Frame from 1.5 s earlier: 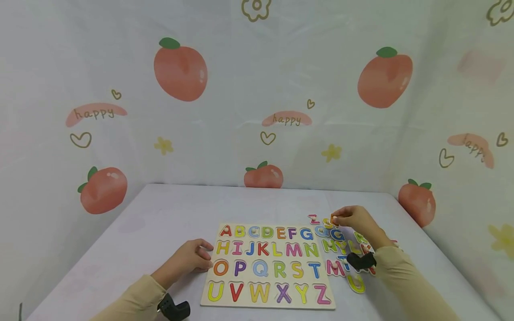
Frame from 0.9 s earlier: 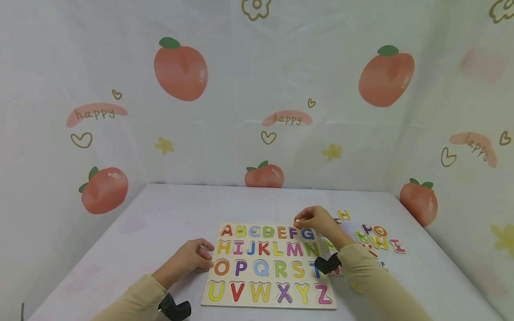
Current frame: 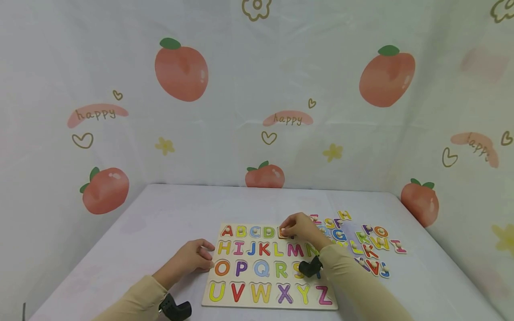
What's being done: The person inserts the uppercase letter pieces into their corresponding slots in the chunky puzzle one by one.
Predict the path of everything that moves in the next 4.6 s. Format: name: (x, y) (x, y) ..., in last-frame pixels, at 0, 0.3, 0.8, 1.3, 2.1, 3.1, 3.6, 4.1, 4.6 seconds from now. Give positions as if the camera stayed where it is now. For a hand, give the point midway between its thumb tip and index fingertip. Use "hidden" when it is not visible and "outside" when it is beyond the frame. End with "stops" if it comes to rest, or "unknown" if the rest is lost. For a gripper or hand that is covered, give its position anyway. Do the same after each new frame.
purple letter F piece: (338, 224) (338, 224) (338, 224) (338, 224) (338, 224) (337, 223) (338, 222) (338, 217) (317, 214)
right hand: (280, 233) (278, 234) (278, 235) (286, 224) (338, 215) (338, 225) (338, 226) (339, 220) (316, 216)

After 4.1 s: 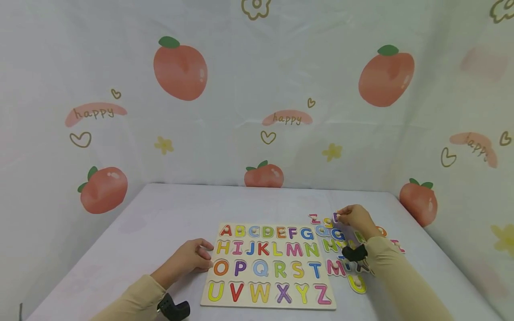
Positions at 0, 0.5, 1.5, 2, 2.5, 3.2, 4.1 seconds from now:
purple letter F piece: (337, 217) (316, 214) (292, 231) stops
right hand: (338, 219) (315, 216) (292, 233) (291, 234) (291, 235) (299, 224) (337, 223)

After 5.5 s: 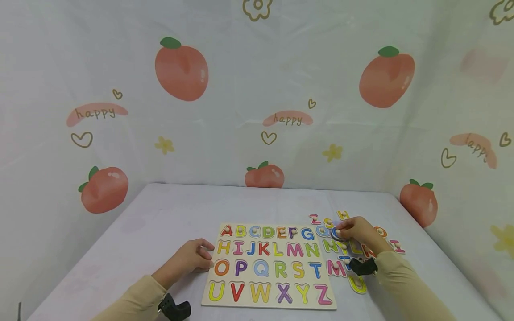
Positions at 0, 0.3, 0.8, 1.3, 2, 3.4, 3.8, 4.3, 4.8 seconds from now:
blue letter G piece: (338, 233) (334, 225) (318, 224) (308, 231) stops
right hand: (336, 234) (332, 228) (315, 226) (305, 230) (304, 234) (327, 221) (346, 222) (363, 228) (358, 222)

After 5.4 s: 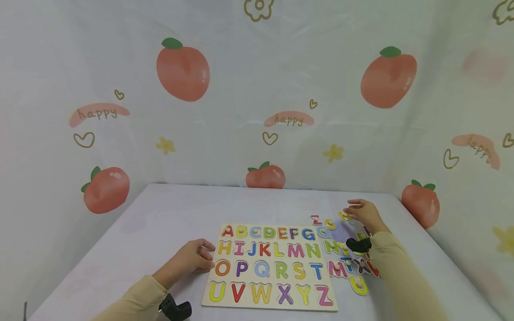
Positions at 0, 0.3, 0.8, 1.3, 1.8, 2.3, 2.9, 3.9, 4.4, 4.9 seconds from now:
yellow letter H piece: (345, 216) (345, 216) (343, 215) (344, 216) (339, 208) (311, 207) (264, 226) (227, 246) stops
right hand: (346, 208) (347, 211) (345, 217) (346, 219) (340, 210) (311, 209) (262, 228) (224, 247) (221, 250) (220, 250)

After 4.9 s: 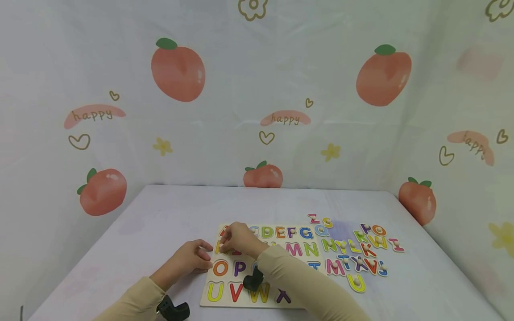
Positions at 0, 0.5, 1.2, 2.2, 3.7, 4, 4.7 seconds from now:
right hand: (218, 250) (228, 239) (289, 217) (319, 209) unknown

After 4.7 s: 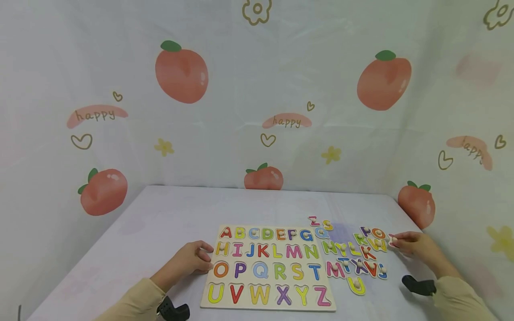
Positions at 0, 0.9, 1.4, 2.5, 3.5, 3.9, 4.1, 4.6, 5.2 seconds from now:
pink letter I piece: hidden (304, 222) (258, 234) (237, 249) stops

